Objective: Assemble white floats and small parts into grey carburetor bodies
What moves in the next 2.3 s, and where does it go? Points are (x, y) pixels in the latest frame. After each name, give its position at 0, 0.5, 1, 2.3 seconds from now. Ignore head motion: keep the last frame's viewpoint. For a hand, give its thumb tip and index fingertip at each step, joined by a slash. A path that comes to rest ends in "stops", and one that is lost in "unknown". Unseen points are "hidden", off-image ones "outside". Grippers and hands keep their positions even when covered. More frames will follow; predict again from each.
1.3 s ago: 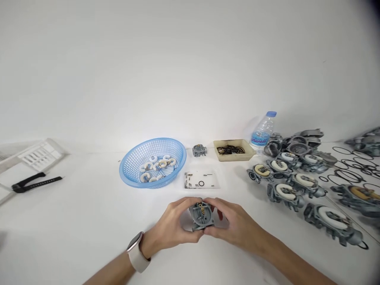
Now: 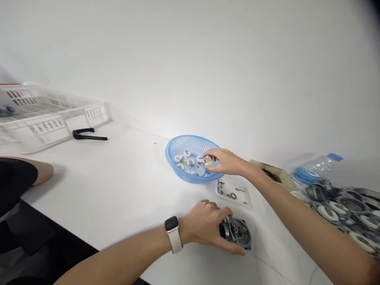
grey carburetor body: (236, 232) (244, 231) stops
white ring-shaped float: (208, 162) (263, 225) (251, 222) (235, 228)
left hand: (244, 258)/(230, 217) (243, 260)/(239, 201) (233, 256)/(241, 216) (240, 251)/(236, 222)
right hand: (207, 166)/(203, 157) (262, 233)/(249, 212) (262, 232)/(248, 223) (258, 203)/(244, 194)

